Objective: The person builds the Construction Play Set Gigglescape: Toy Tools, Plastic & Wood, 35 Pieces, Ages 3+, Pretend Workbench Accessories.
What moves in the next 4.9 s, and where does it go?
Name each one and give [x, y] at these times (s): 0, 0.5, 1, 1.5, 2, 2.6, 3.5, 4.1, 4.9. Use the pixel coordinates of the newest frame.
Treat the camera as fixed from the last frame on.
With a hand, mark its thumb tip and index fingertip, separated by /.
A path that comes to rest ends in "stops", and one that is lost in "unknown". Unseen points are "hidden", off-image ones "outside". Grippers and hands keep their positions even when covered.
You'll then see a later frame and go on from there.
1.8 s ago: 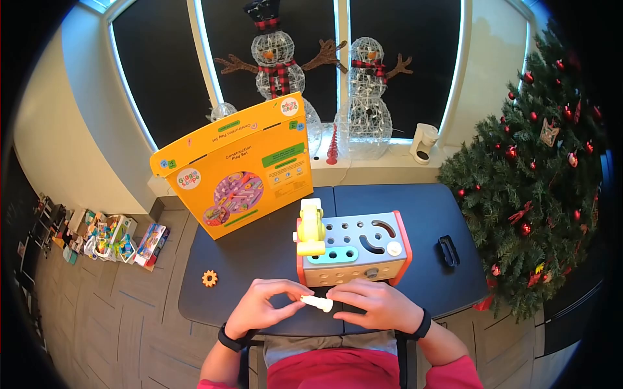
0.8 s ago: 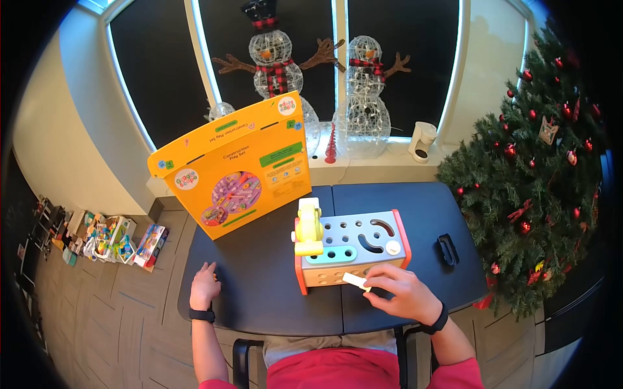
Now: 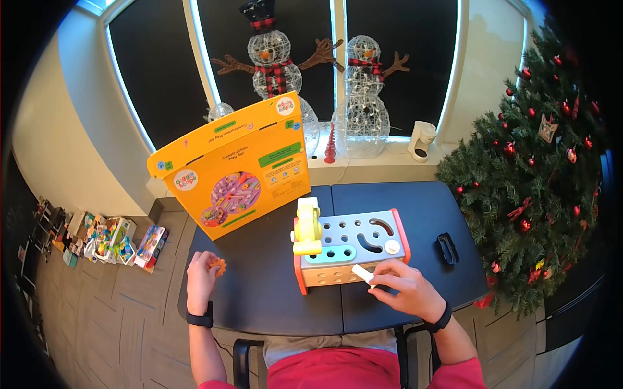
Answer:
white toy bolt: [364, 274] [365, 276] [359, 279] [354, 284] [347, 291] [344, 286] [339, 284] stops
orange toy gear: [218, 266] [272, 273] [313, 276] [332, 277] [340, 274] stops
left hand: [215, 268]/[213, 259] [261, 274]/[264, 263] [307, 279]/[306, 269] [326, 281]/[327, 272] [334, 278]/[332, 270] [333, 278]/[333, 268] [328, 277]/[313, 260] [328, 276]/[302, 250] [328, 276]/[304, 252]
right hand: [373, 289]/[374, 280] [376, 285]/[375, 282] [371, 291]/[365, 277] [367, 295]/[357, 285] [354, 306]/[352, 291] [344, 298]/[353, 288] [338, 291]/[351, 288] [338, 291]/[350, 287] [342, 290]/[352, 274]

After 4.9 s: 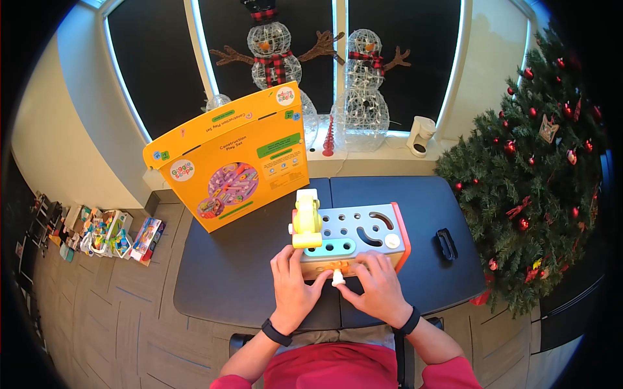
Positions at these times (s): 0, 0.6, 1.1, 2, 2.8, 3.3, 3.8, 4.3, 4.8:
orange toy gear: [337, 266] [337, 266] [338, 266] [330, 279] stops
yellow toy saw with handle: [307, 222] [307, 222] [307, 222] [307, 222] [309, 229] [309, 228] [310, 229] [313, 243] [309, 225]
left hand: [327, 270]/[302, 245] [327, 270]/[302, 247] [326, 271]/[301, 247] [301, 226]/[294, 192] [301, 224]/[300, 208] stops
right hand: [341, 284]/[351, 268] [341, 279]/[355, 243] [341, 279]/[355, 245] [364, 251]/[363, 230] [336, 265]/[312, 252] [331, 262]/[309, 249] [330, 262]/[310, 249] [329, 285]/[321, 280] [330, 256]/[316, 242]

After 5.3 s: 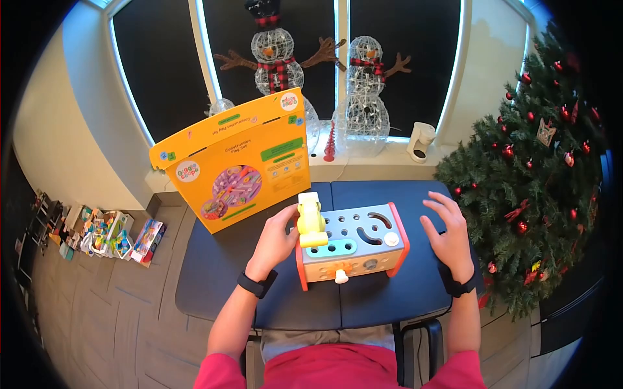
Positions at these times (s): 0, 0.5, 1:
left hand: [301, 225]/[304, 205] [283, 243]/[279, 224] [266, 238]/[263, 225]
right hand: [426, 218]/[428, 201] [439, 258]/[450, 248] [444, 261]/[454, 252]

